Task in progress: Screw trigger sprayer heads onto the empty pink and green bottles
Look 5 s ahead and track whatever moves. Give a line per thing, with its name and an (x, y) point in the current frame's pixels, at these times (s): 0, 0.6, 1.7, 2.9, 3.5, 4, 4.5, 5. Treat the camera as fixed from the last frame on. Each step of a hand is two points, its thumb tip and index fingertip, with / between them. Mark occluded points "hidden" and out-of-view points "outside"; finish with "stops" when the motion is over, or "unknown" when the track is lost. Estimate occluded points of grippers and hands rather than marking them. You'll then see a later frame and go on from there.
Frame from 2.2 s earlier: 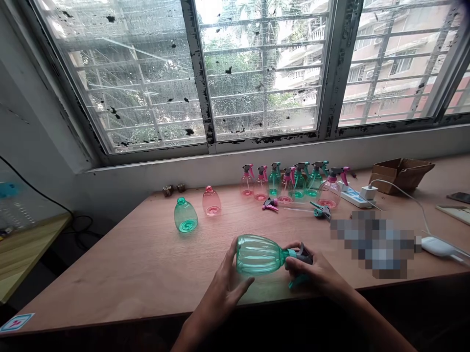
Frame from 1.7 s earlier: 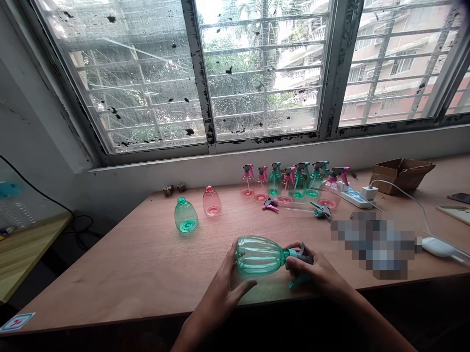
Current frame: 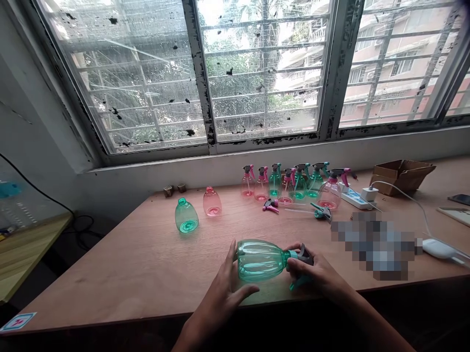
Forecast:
left hand: (255, 283)/(237, 240) (254, 280)/(240, 240) (255, 280)/(240, 239) (253, 277)/(241, 242) (251, 274)/(243, 240) (248, 263)/(244, 250) (245, 260)/(246, 260) (255, 285)/(241, 242)
right hand: (287, 260)/(285, 255) (288, 260)/(286, 255) (291, 253)/(289, 253) (286, 262)/(284, 256) (287, 260)/(286, 259) (286, 262)/(285, 259) (286, 268)/(286, 264) (289, 264)/(290, 265)

